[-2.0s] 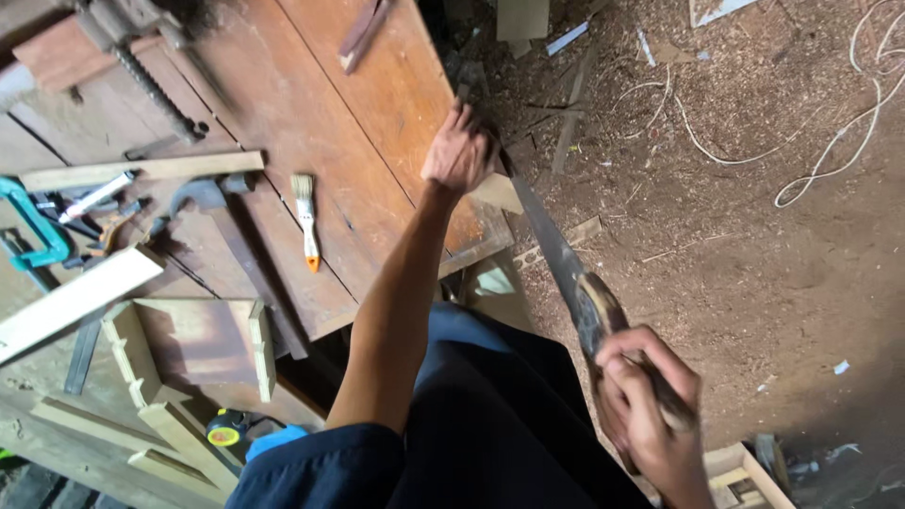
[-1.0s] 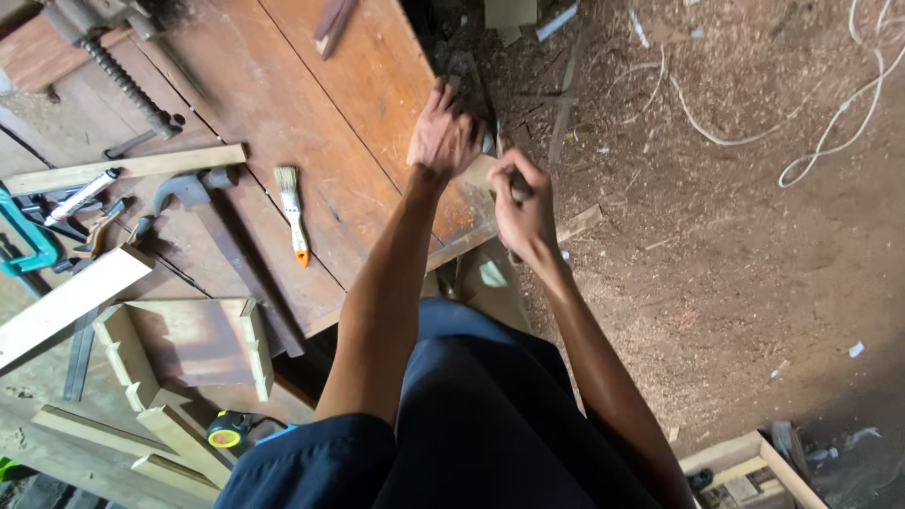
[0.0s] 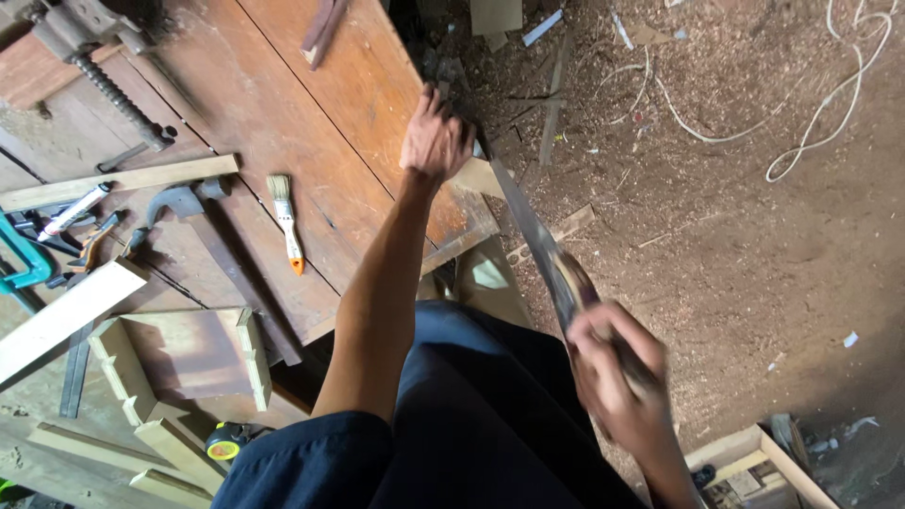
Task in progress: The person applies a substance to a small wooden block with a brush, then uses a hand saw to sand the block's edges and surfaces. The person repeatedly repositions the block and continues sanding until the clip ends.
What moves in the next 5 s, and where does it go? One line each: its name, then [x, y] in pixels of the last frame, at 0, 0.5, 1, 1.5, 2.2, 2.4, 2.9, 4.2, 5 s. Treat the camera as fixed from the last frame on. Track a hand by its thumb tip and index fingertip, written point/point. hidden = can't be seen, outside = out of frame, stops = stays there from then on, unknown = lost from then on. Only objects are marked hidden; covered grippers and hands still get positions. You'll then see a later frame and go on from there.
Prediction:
hand saw with wooden handle: [557, 269] [545, 259] [516, 184] [501, 153] [497, 153] [569, 249] [564, 233] [547, 168] [527, 164]
small pale wooden block: [475, 175] [477, 170] [475, 174] [475, 175] [470, 169] [475, 167] [482, 171] stops
left hand: [475, 125]/[455, 126] [473, 124]/[453, 124] [476, 122]/[460, 116] [475, 123]/[462, 109] [474, 124]/[456, 123] [476, 123]/[454, 123] [477, 125]/[456, 127] [479, 125]/[460, 91] [480, 139]/[459, 110]
right hand: [577, 319]/[568, 330] [554, 324]/[546, 331] [536, 217]/[534, 235] [499, 163]/[495, 179] [515, 186]/[513, 201] [589, 286]/[585, 301] [572, 272]/[566, 291] [519, 173]/[536, 170] [558, 186]/[551, 206]

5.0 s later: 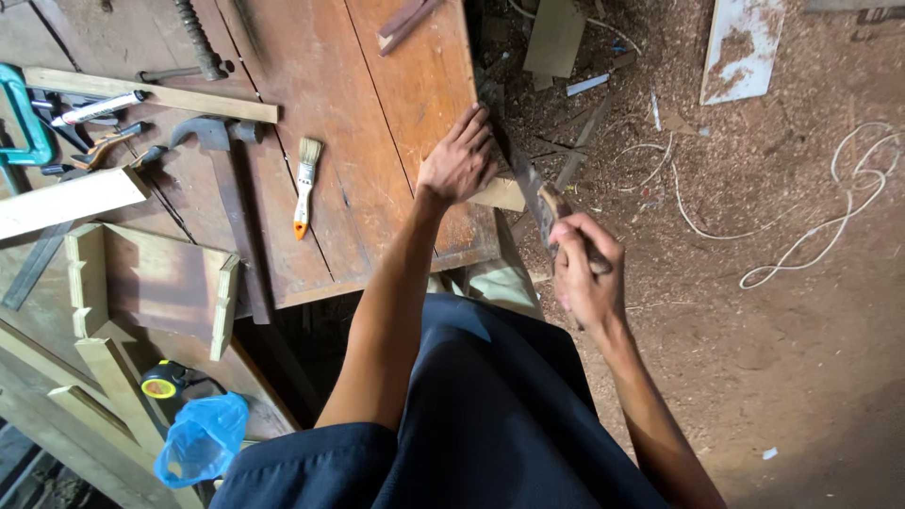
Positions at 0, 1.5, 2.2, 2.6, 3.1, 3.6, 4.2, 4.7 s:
hand saw with wooden handle: [542, 201] [522, 202] [526, 211] [523, 206] [508, 184] [548, 242] [544, 238] [512, 179]
left hand: [498, 164]/[486, 131] [505, 146]/[487, 88] [508, 149]/[489, 95] [507, 150]/[487, 98] [491, 140]/[488, 102] stops
right hand: [563, 229]/[551, 245] [532, 243]/[525, 257] [539, 251]/[531, 264] [537, 251]/[529, 264] [523, 208]/[515, 229] [567, 275]/[561, 298] [567, 283]/[563, 305] [535, 209]/[528, 228]

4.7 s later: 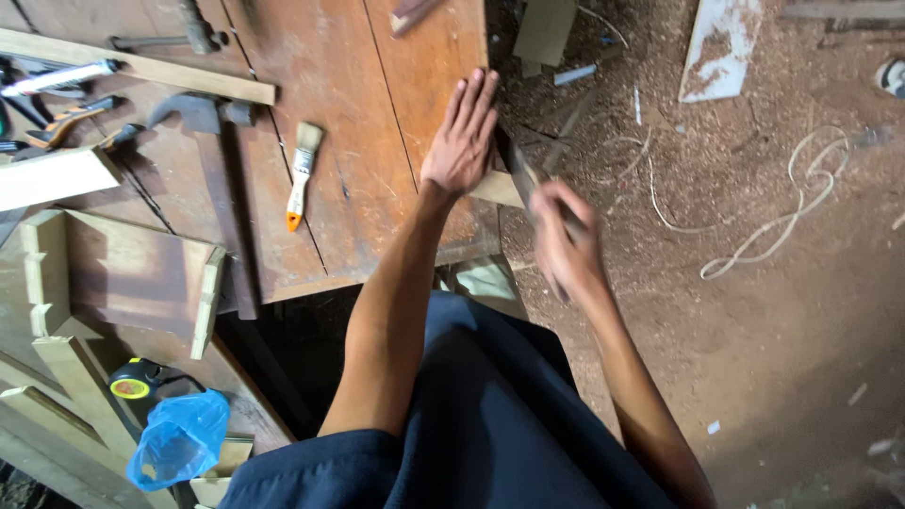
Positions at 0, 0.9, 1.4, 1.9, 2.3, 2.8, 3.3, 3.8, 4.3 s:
hand saw with wooden handle: [527, 184] [595, 273] [569, 248] [525, 176] [515, 162] [522, 165] [522, 163] stops
right hand: [549, 216]/[539, 234] [613, 298]/[598, 320] [586, 290]/[577, 310] [545, 212]/[536, 230] [539, 188]/[524, 204] [526, 186]/[519, 201] [532, 175]/[520, 187] [537, 155]/[526, 173] [533, 136]/[528, 160]

